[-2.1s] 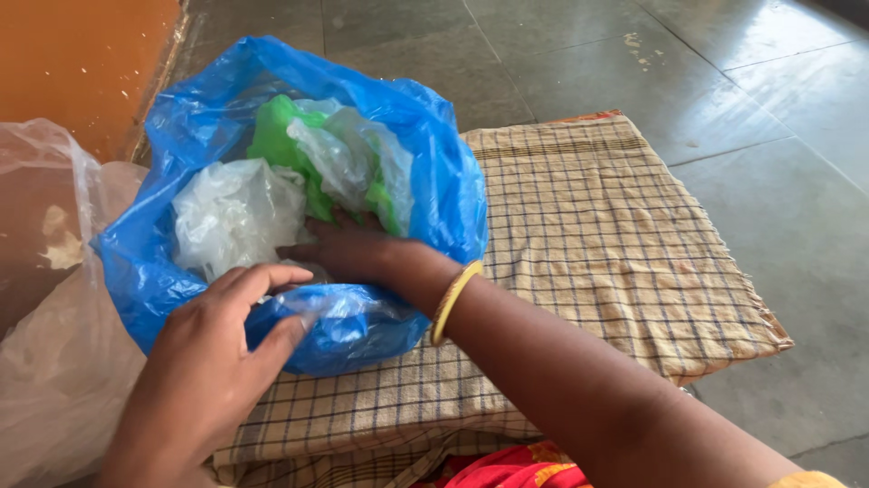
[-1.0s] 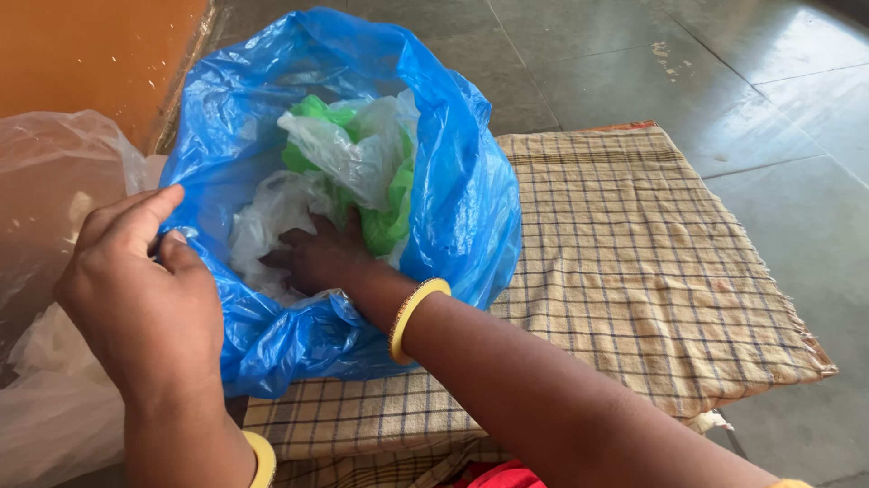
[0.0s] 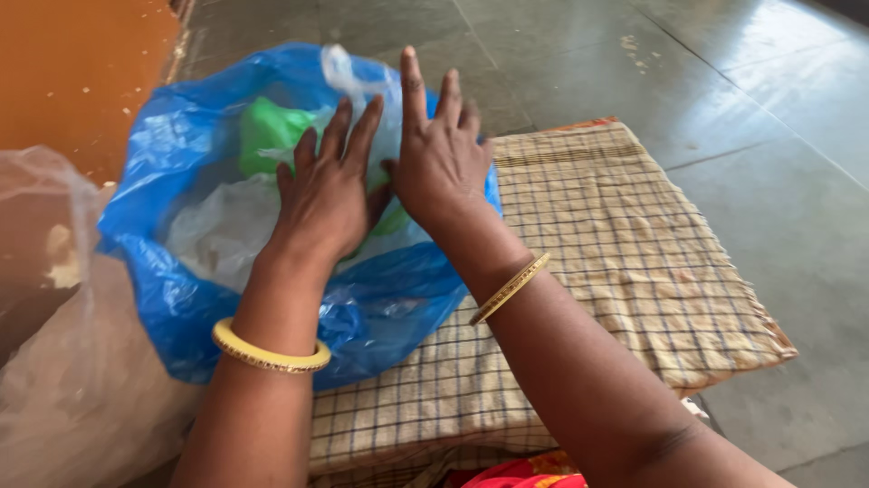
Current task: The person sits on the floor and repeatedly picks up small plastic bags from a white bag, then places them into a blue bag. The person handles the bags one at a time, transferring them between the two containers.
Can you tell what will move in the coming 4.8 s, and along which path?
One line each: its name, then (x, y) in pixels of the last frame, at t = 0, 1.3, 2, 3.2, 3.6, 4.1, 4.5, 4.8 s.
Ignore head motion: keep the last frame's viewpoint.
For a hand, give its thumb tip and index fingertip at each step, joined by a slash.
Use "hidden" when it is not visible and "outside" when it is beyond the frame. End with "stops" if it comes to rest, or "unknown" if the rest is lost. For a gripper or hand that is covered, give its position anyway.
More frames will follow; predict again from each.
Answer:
green plastic bag: (278, 138) (295, 156) (293, 163) (314, 166) (317, 175) (316, 178) (323, 175) (314, 176)
translucent plastic bag with handles: (373, 108) hidden (373, 164) (364, 164) (357, 163) (355, 162) (362, 166) (363, 172)
crumpled whitish plastic bag: (224, 233) (224, 233) (227, 235) (236, 205) (236, 205) (236, 205) (209, 191) (233, 219)
left hand: (393, 188)/(374, 98) (400, 210)/(394, 166) (321, 270)/(315, 196) (322, 207)/(330, 146) (329, 209)/(328, 176) (334, 214)/(327, 180) (313, 242)/(300, 182) (308, 297)/(295, 224)
right hand: (388, 164)/(413, 48) (298, 157)/(293, 117) (328, 247)/(320, 205) (340, 254)/(328, 213) (345, 254)/(333, 215) (345, 263)/(333, 233) (342, 265)/(324, 234) (339, 254)/(319, 231)

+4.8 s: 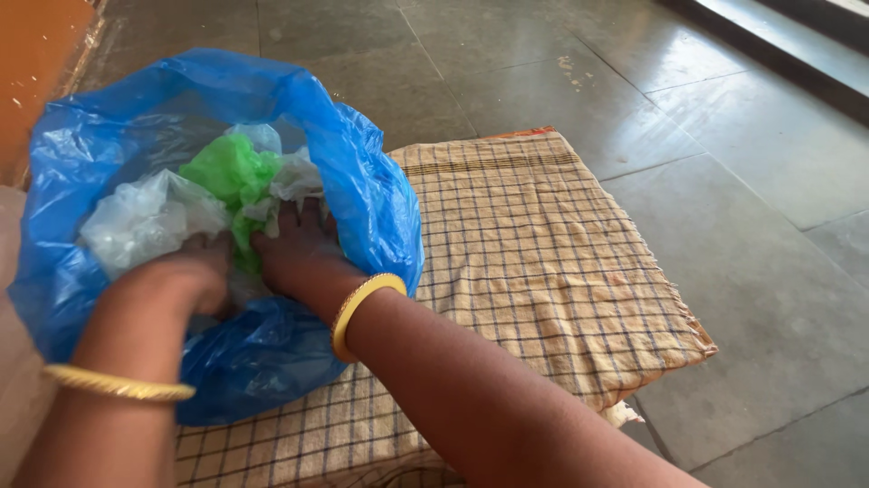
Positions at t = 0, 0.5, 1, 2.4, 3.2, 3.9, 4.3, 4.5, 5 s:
green plastic bag: (238, 179) (225, 186) (227, 182) (246, 193) (210, 165) (271, 222) stops
translucent plastic bag with handles: (292, 176) (304, 182) (305, 181) (305, 180) (270, 145) (256, 164) stops
crumpled whitish plastic bag: (149, 224) (155, 226) (168, 226) (178, 252) (176, 226) (97, 272) stops
left hand: (235, 308)/(222, 230) (237, 298)/(219, 237) (249, 294)/(230, 240) (102, 358)/(124, 368) (199, 277)/(213, 268) outside outside outside outside
right hand: (269, 262)/(249, 237) (256, 302)/(234, 241) (287, 273)/(241, 248) (220, 303)/(203, 297) (233, 254)/(202, 214) (48, 269)/outside outside outside/(2, 370) outside

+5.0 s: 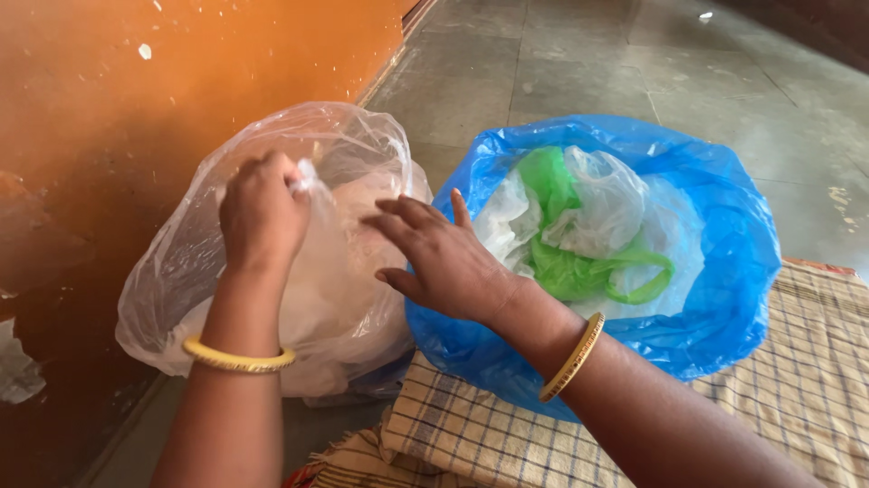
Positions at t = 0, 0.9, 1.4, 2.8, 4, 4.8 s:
thin clear plastic bag: (312, 224) (513, 114) (538, 143) (484, 228) (455, 250) (466, 253)
left hand: (305, 182)/(293, 181) (517, 162)/(501, 127) (531, 175)/(531, 129) (452, 257)/(450, 227) (469, 219)/(484, 192) (479, 221)/(493, 190)
right hand: (382, 277)/(364, 215) (560, 138)/(541, 120) (566, 174)/(562, 120) (481, 272)/(479, 209) (462, 300)/(459, 242) (467, 304)/(454, 268)

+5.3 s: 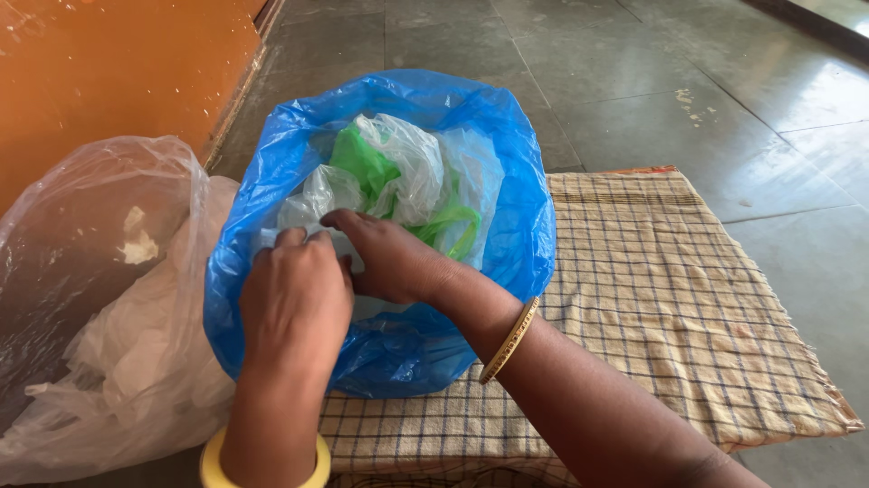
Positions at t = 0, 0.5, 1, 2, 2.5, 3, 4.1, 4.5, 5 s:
thin clear plastic bag: (326, 251) (345, 280) (315, 286) (310, 297) (335, 279) (342, 285) (339, 302) stops
small white plastic bag: hidden hidden hidden hidden hidden (145, 358) (119, 221) (228, 201) (333, 191)
left hand: (335, 261)/(323, 247) (329, 281)/(330, 276) (383, 365)/(345, 326) (276, 278)/(263, 246) (259, 271)/(252, 245) (193, 346)/(156, 312) (109, 233)/(9, 199) (196, 215)/(155, 185) (315, 231)/(312, 200)
right hand: (340, 274)/(320, 215) (359, 307)/(316, 245) (346, 321)/(308, 284) (315, 304)/(275, 243) (345, 314)/(319, 281) (353, 314)/(309, 279) (312, 281)/(289, 255) (293, 269)/(297, 167) (337, 235)/(326, 170)

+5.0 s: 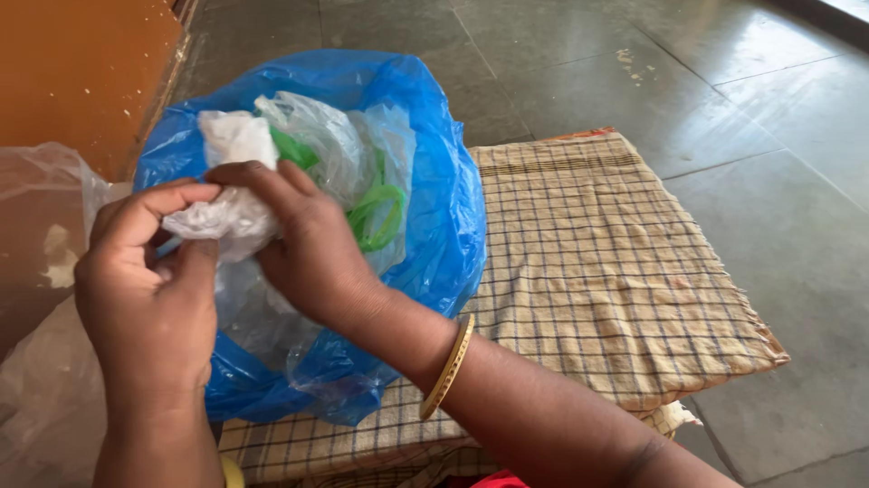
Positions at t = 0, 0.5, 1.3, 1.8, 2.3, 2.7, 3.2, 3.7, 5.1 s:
large blue plastic bag: (315, 233) (319, 228) (323, 232) (320, 231) (320, 202) stops
small white plastic bag: (231, 190) (244, 206) (251, 215) (241, 215) (244, 233) stops
small clear plastic pouch: hidden hidden hidden hidden hidden hidden (18, 416) (7, 383) outside
left hand: (215, 234)/(204, 202) (174, 284)/(160, 240) (191, 285)/(183, 243) (187, 285)/(177, 243) (16, 324)/outside outside (95, 398)/(48, 378) (6, 380)/(9, 371) outside
right hand: (245, 236)/(213, 168) (294, 216)/(271, 171) (238, 259)/(220, 238) (230, 285)/(199, 245) (49, 310)/(1, 288) (12, 357)/outside (99, 377)/(59, 359) (91, 361)/outside outside

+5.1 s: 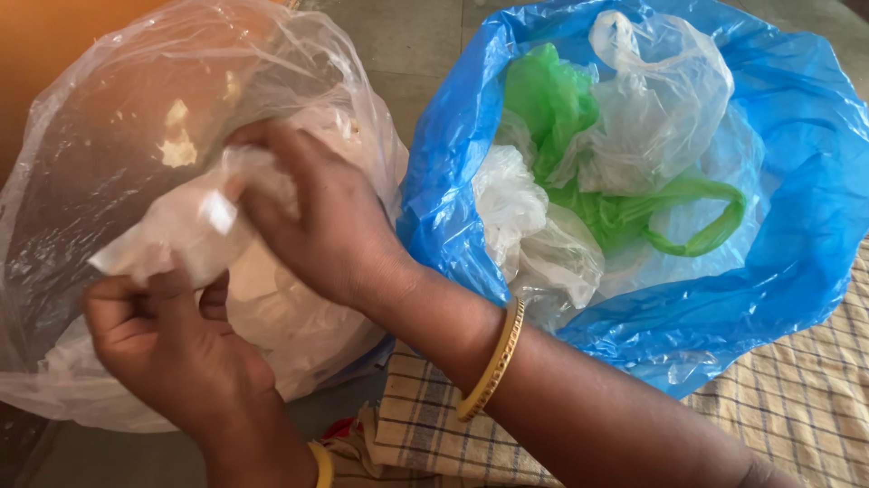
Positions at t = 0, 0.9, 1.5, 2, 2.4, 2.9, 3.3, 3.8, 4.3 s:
translucent plastic bag with handles: (656, 108) (656, 108) (656, 108) (656, 108) (656, 108) (656, 108) (656, 108) (656, 108) (625, 139)
small clear plastic pouch: (197, 224) (228, 196) (219, 212) (191, 233) (229, 206) (225, 229) (427, 178) (536, 145) (528, 158)
left hand: (161, 255)/(151, 276) (233, 256)/(160, 212) (244, 247)/(174, 168) (215, 245)/(176, 217) (303, 251)/(210, 178) (257, 242)/(215, 205) (414, 225)/(412, 164) (534, 171)/(538, 145) (517, 224)/(503, 175)
right hand: (240, 193)/(242, 143) (298, 172)/(275, 142) (252, 212)/(211, 156) (218, 263)/(191, 176) (273, 200)/(235, 155) (272, 249)/(228, 193) (464, 178)/(456, 139) (556, 186)/(559, 133) (541, 223)/(524, 185)

